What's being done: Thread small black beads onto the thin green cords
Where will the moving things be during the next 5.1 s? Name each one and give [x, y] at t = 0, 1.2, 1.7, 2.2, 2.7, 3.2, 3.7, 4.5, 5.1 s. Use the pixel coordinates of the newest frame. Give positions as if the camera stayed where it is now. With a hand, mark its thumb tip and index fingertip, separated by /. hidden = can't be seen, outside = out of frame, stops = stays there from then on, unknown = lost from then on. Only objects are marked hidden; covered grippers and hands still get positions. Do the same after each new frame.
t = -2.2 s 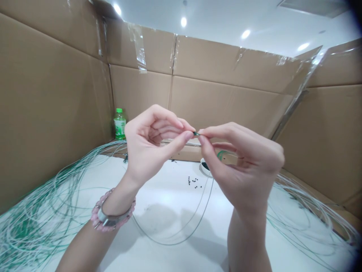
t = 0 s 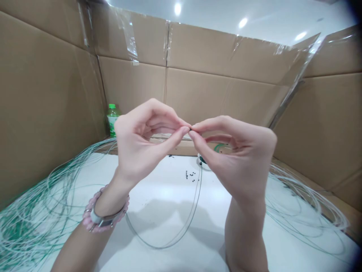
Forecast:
thin green and white cord pair: [164, 247] [176, 235] [182, 236] [179, 237] [179, 232] [170, 245] [173, 248] [174, 246] [167, 248]
small black bead: hidden hidden hidden hidden [174, 120] [180, 125] [185, 125] [188, 128] [185, 123]
left hand: [189, 135]/[185, 123] [191, 161]/[192, 158] [191, 178]/[188, 177] [191, 175]/[189, 177] [176, 120]/[174, 114] [186, 122]/[177, 112] [192, 127]/[181, 111] [193, 131]/[182, 116] [186, 124]/[171, 110]
right hand: [198, 133]/[194, 138] [204, 128]/[204, 131] [205, 126]/[206, 131] [204, 127]/[204, 131] [201, 129]/[203, 133] [192, 134]/[192, 137] [197, 134]/[192, 140] [198, 135]/[192, 142] [197, 132]/[191, 134]

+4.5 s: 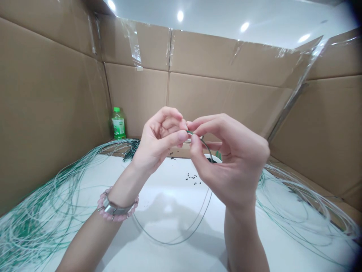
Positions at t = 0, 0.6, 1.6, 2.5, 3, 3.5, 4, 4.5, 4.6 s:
thin green and white cord pair: [173, 243] [166, 246] [167, 238] [173, 236] [177, 235] [179, 238] [184, 235] [177, 235] [175, 232]
small black bead: hidden hidden [205, 174] [206, 176] [213, 182] [214, 184] [217, 184] [215, 181] [216, 178]
small black bead: [187, 131] [185, 126] [189, 133] [206, 173] [213, 179] [215, 181] [218, 181] [216, 178] [216, 175]
left hand: [192, 134]/[182, 120] [186, 127]/[172, 115] [190, 137]/[178, 120] [198, 134]/[177, 128] [199, 136]/[187, 131] [189, 175]/[187, 173] [188, 178]/[190, 177] [195, 147]/[196, 150] [189, 130]/[189, 132]
right hand: [197, 138]/[191, 144] [196, 135]/[190, 137] [199, 138]/[190, 137] [201, 137]/[198, 144] [203, 141]/[198, 148] [204, 140]/[203, 147] [206, 139]/[205, 147] [205, 138]/[206, 143] [204, 135]/[206, 140]

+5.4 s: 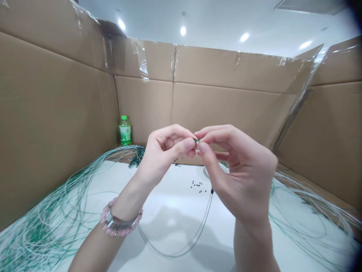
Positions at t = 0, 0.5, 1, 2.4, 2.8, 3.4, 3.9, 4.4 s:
thin green and white cord pair: [173, 255] [174, 248] [174, 251] [181, 270] [177, 257] [177, 251] [175, 260] [175, 255]
small black bead: [212, 193] [213, 191] [211, 190] [216, 204] [211, 193] [212, 197] [206, 205] [204, 204]
small black bead: [212, 190] [213, 189] [212, 187] [216, 200] [211, 190] [212, 194] [206, 202] [205, 201]
small black bead: [196, 141] [194, 143] [195, 143] [199, 146] [195, 141] [197, 143] [193, 143] [206, 184]
left hand: [194, 141]/[197, 143] [197, 151]/[196, 144] [194, 147]/[196, 143] [201, 150]/[204, 147] [193, 145]/[198, 143] [194, 148]/[202, 147] [190, 145]/[195, 149] [191, 139]/[194, 144]

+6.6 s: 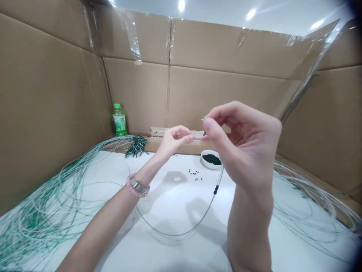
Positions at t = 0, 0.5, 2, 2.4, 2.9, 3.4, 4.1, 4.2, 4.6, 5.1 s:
thin green and white cord pair: [175, 234] [166, 254] [170, 253] [169, 248] [170, 241] [167, 247] [167, 242] [166, 243] [165, 243] [169, 242]
small black bead: [215, 193] [205, 206] [207, 208] [207, 205] [209, 196] [206, 199] [205, 196] [204, 195] [203, 199] [204, 199]
small black bead: [215, 191] [206, 204] [207, 205] [208, 202] [210, 193] [206, 195] [206, 194] [205, 193] [203, 196] [205, 196]
small black bead: [217, 187] [207, 199] [209, 201] [210, 197] [211, 189] [208, 191] [207, 190] [207, 188] [204, 192] [206, 192]
left hand: [193, 131]/[190, 132] [187, 123]/[179, 118] [191, 122]/[187, 121] [194, 134]/[190, 122] [189, 132]/[193, 121] [191, 130]/[191, 122] [190, 124]/[191, 123] [190, 125]/[192, 122] [193, 127]/[196, 126] [191, 128]/[196, 126]
right hand: [205, 121]/[204, 128] [191, 131]/[190, 136] [192, 135]/[195, 140] [192, 135]/[196, 141] [198, 132]/[197, 136] [193, 129]/[193, 137] [198, 123]/[198, 128] [200, 126]/[199, 129] [200, 131]/[195, 136] [201, 132]/[196, 136]

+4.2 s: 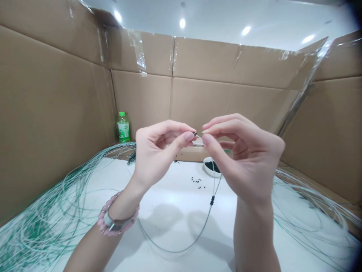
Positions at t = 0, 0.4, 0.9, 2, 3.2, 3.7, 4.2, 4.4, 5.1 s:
thin green and white cord pair: [177, 251] [176, 252] [179, 251] [176, 251] [183, 242] [187, 242] [191, 234] [185, 246] [179, 249]
small black bead: [212, 204] [210, 207] [211, 207] [206, 205] [209, 215] [213, 216] [218, 208] [214, 219] [208, 222]
small black bead: [212, 202] [211, 204] [212, 205] [206, 202] [210, 212] [214, 214] [218, 206] [215, 217] [208, 220]
small black bead: [213, 197] [211, 200] [212, 200] [206, 199] [210, 208] [215, 210] [219, 203] [216, 213] [209, 216]
small black bead: hidden hidden hidden hidden hidden hidden hidden [185, 126] [193, 133]
left hand: [195, 136]/[197, 133] [198, 138]/[201, 137] [197, 138]/[201, 137] [192, 134]/[196, 134] [198, 170]/[196, 169] unknown

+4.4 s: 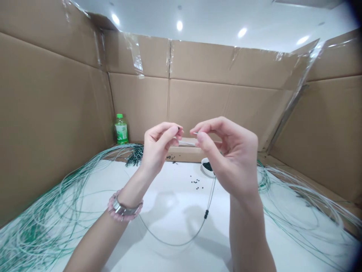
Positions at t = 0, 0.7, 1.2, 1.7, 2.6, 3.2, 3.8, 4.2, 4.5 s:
thin green and white cord pair: [176, 245] [169, 247] [169, 248] [169, 251] [166, 252] [166, 257] [162, 262] [162, 256] [164, 249]
small black bead: [205, 218] [198, 221] [198, 220] [196, 222] [192, 222] [188, 237] [176, 255] [178, 249] [181, 241]
small black bead: [206, 215] [199, 218] [198, 218] [197, 219] [193, 220] [189, 234] [177, 253] [179, 248] [182, 239]
small black bead: [207, 212] [200, 214] [200, 214] [198, 215] [194, 216] [190, 231] [179, 251] [180, 246] [183, 237]
small black bead: [179, 128] [186, 134] [185, 133] [186, 132] [182, 134] [184, 135] [179, 133] [182, 134] [183, 135]
left hand: [178, 126]/[181, 129] [185, 133]/[195, 135] [184, 132]/[193, 131] [184, 133]/[192, 132] [180, 133]/[181, 136] [181, 136]/[185, 134] [178, 131]/[179, 133] [180, 134]/[182, 135] [179, 133]/[186, 134]
right hand: [198, 135]/[199, 139] [193, 142]/[192, 141] [191, 143]/[192, 138] [189, 140]/[189, 140] [184, 140]/[185, 143] [187, 136]/[187, 139] [187, 142]/[185, 145] [186, 143]/[183, 144] [187, 142]/[184, 139]

